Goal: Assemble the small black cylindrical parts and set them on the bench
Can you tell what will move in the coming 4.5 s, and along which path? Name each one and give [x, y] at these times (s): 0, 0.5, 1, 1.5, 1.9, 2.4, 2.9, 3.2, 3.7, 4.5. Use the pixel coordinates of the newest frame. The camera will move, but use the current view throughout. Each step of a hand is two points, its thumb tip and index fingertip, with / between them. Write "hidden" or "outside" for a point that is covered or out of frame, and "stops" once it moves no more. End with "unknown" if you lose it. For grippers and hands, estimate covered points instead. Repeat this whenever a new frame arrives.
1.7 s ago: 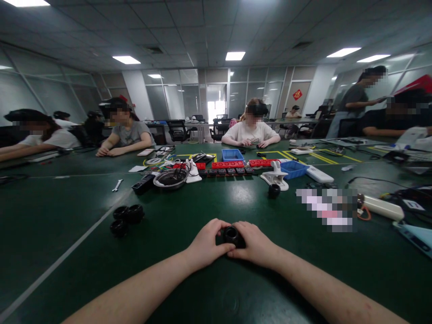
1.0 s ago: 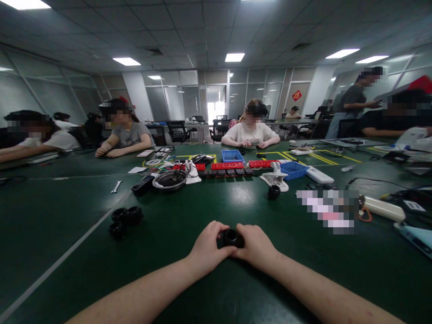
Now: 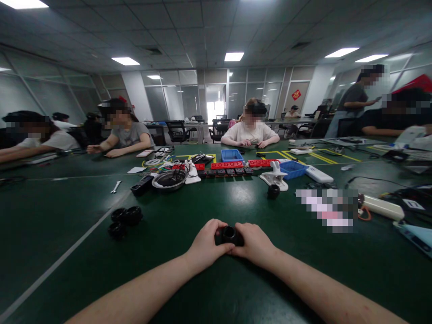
right hand: [229, 252]/[237, 239] [240, 259]/[229, 231] [231, 252]/[236, 238] [239, 254]/[234, 242] [230, 252]/[238, 239] [238, 252]/[233, 243] [230, 254]/[234, 234] [237, 255]/[230, 235] [231, 251]/[236, 238] [235, 256]/[232, 240]

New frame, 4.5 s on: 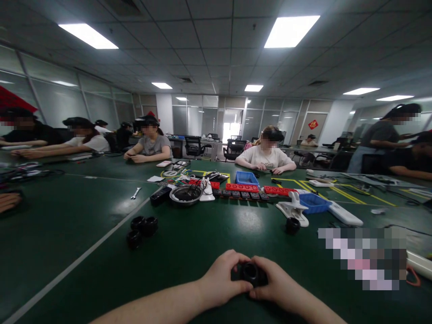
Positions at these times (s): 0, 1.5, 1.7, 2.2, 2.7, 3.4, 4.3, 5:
black cylindrical fitting body: [249, 272] [247, 266] [247, 265] [246, 263] [248, 265] [247, 262] [242, 260] [237, 261]
black threaded ring cap: [261, 276] [260, 272] [261, 272] [256, 272] [261, 271] [261, 262] [258, 249] [257, 251]
left hand: [249, 291]/[250, 266] [246, 280]/[251, 258] [247, 281]/[250, 258] [245, 280]/[244, 261] [246, 281]/[251, 262] [247, 285]/[245, 257] [245, 276]/[245, 259] [245, 278]/[235, 258]
right hand: [252, 296]/[248, 275] [250, 286]/[246, 269] [252, 288]/[248, 271] [244, 286]/[251, 269] [254, 289]/[249, 270] [251, 270]/[251, 252] [257, 253]/[256, 244] [268, 241]/[265, 248]

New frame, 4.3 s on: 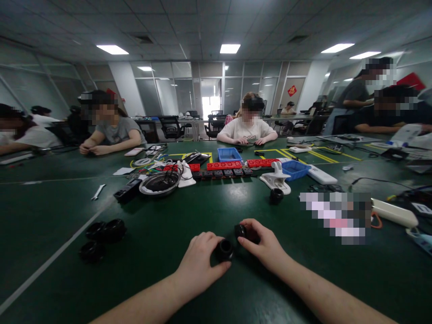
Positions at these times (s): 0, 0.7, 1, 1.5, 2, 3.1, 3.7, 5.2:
black cylindrical fitting body: [224, 249] [220, 251] [225, 259] [291, 255] hidden [290, 196] stops
black threaded ring cap: [242, 232] [241, 232] [241, 232] [241, 232] [241, 232] [243, 232] [313, 216] hidden
left hand: [228, 264]/[228, 245] [229, 266]/[218, 246] [231, 279]/[220, 255] [234, 299]/[232, 266] [235, 296]/[236, 264] [234, 286]/[236, 262] [234, 284]/[236, 260] [231, 307]/[231, 267]
right hand: [240, 237]/[239, 227] [251, 224]/[249, 230] [235, 268]/[237, 236] [283, 257]/[291, 248] unknown

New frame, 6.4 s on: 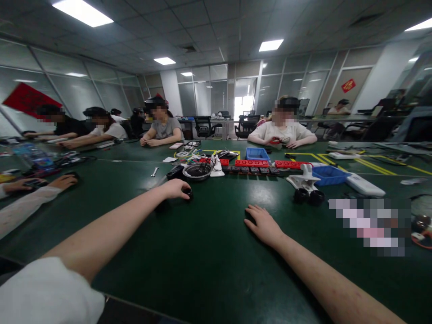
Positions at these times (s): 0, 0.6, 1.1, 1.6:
black cylindrical fitting: [186, 192] [241, 209] [243, 215] [244, 214]
left hand: [190, 198]/[192, 189] [246, 216]/[247, 204] [245, 223]/[251, 209] [248, 225]/[248, 206]
right hand: [246, 220]/[245, 209] [260, 206]/[266, 191] [256, 204]/[252, 206] [262, 218]/[248, 202]

